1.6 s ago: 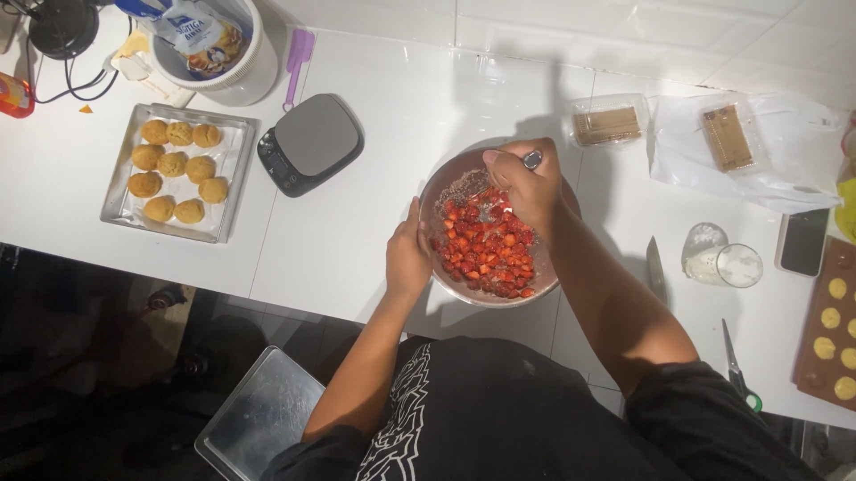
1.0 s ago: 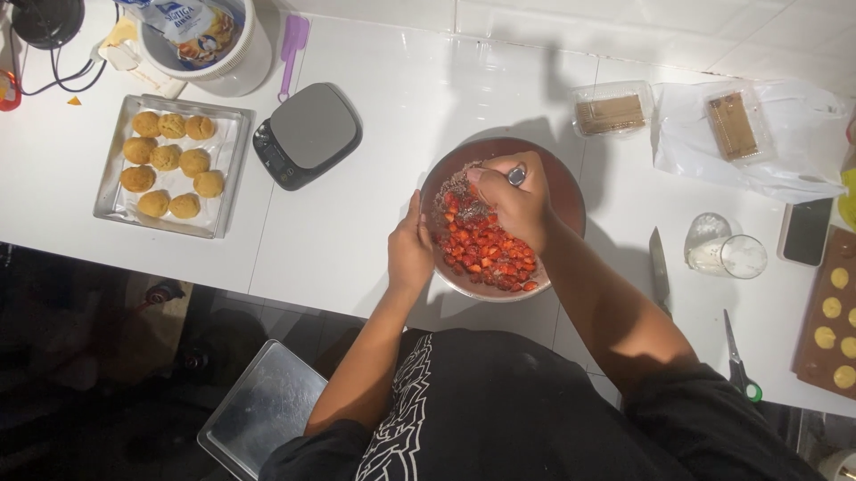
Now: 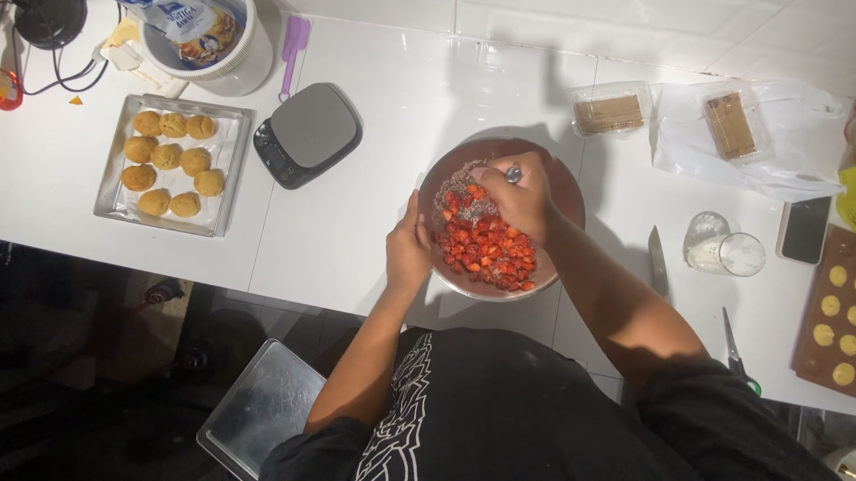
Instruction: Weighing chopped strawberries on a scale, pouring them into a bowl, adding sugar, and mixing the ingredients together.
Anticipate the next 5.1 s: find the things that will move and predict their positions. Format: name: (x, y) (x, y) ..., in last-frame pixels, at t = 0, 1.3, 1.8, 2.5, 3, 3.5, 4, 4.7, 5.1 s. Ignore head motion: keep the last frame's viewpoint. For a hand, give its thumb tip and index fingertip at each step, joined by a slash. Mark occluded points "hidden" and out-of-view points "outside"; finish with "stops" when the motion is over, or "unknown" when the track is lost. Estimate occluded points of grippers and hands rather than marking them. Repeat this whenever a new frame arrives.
metal whisk: (495, 190) (549, 171) (544, 201) (520, 211) (542, 210) (532, 200) (537, 199) (542, 198) (594, 221)
right hand: (479, 168)/(507, 203) (532, 140)/(554, 186) (533, 185)/(561, 224) (515, 200)/(541, 234) (524, 190)/(554, 229) (515, 182)/(543, 217) (533, 177)/(556, 211) (533, 175)/(548, 212) (598, 211)/(629, 244)

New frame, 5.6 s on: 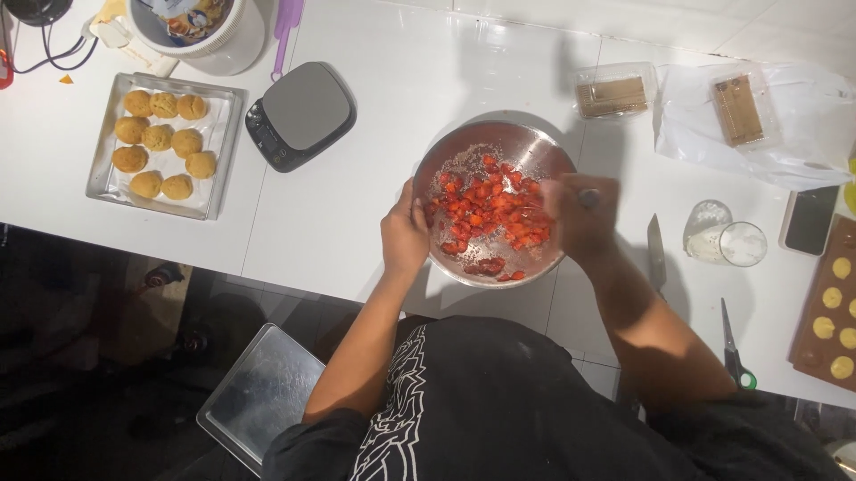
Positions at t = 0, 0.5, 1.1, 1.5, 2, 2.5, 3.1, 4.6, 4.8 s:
metal whisk: (551, 207) (551, 199) (546, 189) (528, 189) (532, 192) (533, 181) (510, 182) (527, 150) (535, 152)
right hand: (544, 187)/(561, 225) (543, 173)/(561, 213) (532, 167)/(561, 200) (520, 173)/(547, 200) (516, 179)/(547, 209) (517, 161)/(546, 190) (486, 162)/(514, 194) (514, 119)/(529, 154) (529, 121)/(552, 142)

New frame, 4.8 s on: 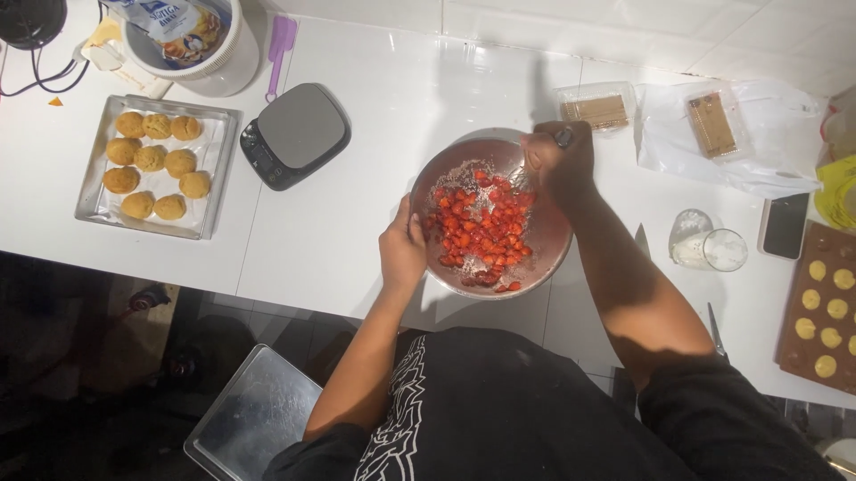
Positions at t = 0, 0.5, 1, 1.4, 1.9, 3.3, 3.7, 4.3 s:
metal whisk: (528, 167) (524, 194) (501, 210) (499, 199) (486, 203) (524, 141) (446, 248) (557, 267)
left hand: (415, 218)/(408, 197) (415, 220)/(407, 198) (414, 221)/(408, 199) (414, 221)/(407, 199) (414, 221)/(408, 198) (418, 252)/(408, 216) (410, 247)/(408, 224) (424, 255)/(406, 226)
right hand: (522, 138)/(544, 158) (507, 176)/(534, 208) (485, 196)/(510, 224) (478, 188)/(507, 217) (469, 187)/(495, 217) (517, 75)/(526, 106) (421, 251)/(446, 274) (573, 256)/(561, 276)

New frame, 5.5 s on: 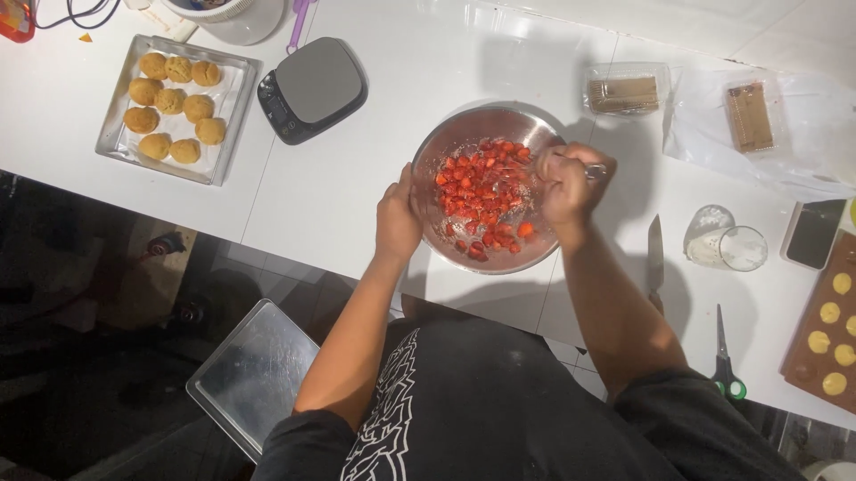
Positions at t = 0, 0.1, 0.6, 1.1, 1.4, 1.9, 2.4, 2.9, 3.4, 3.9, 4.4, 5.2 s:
metal whisk: (547, 178) (533, 187) (521, 178) (506, 162) (502, 162) (492, 151) (500, 153) (505, 149) (494, 159) (481, 153) (482, 156) (494, 156)
right hand: (544, 166)/(560, 190) (524, 174)/(540, 200) (498, 160)/(516, 188) (497, 150)/(514, 177) (497, 147)/(511, 174) (478, 125)/(500, 153) (495, 131)/(516, 156) (496, 121)/(515, 148) (484, 137)/(506, 164) (469, 145)/(498, 167) (472, 148)/(499, 166) (480, 142)/(503, 166)

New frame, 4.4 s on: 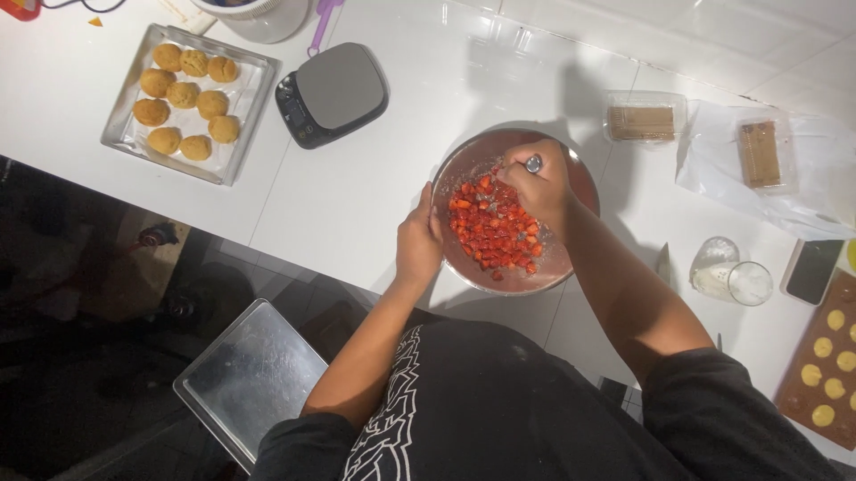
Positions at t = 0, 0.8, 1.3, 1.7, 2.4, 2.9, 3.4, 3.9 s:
metal whisk: (511, 182) (524, 184) (514, 189) (513, 180) (535, 182) (508, 186) (539, 189) (552, 187)
right hand: (502, 173)/(528, 193) (512, 169)/(533, 195) (504, 172)/(526, 197) (505, 165)/(526, 190) (528, 165)/(544, 183) (504, 171)/(523, 194) (534, 178)/(560, 202) (552, 191)/(575, 210)

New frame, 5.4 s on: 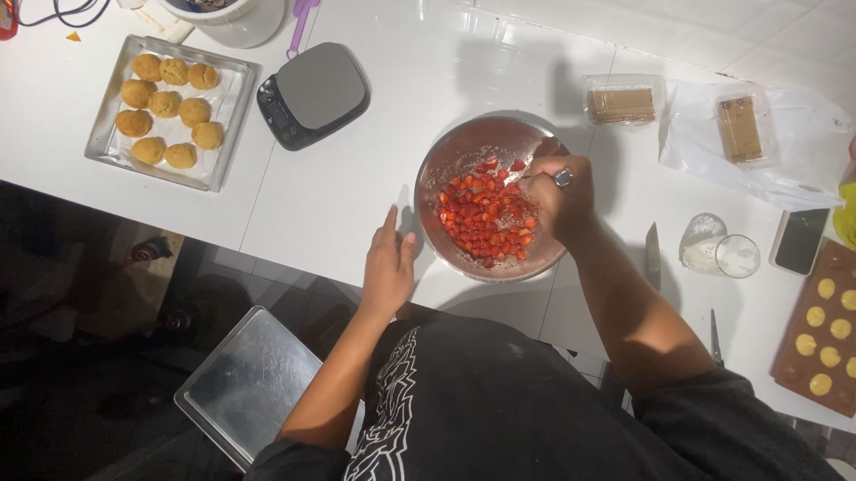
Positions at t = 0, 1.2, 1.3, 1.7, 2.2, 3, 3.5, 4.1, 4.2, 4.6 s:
metal whisk: (532, 180) (544, 176) (539, 184) (535, 179) (536, 195) (516, 210) (517, 209) (508, 187) (500, 181) (508, 179)
left hand: (409, 237)/(395, 214) (395, 469)/(377, 444) (398, 469)/(378, 443) (404, 304)/(384, 276) (486, 279)/(476, 268) (477, 281)/(464, 269) stops
right hand: (528, 183)/(546, 208) (550, 185)/(563, 200) (536, 188)/(548, 206) (529, 177)/(547, 197) (522, 180)/(537, 203) (503, 198)/(526, 222) (499, 201)/(522, 223) (493, 167)/(516, 195) (491, 167)/(513, 193) (502, 158)/(526, 183)

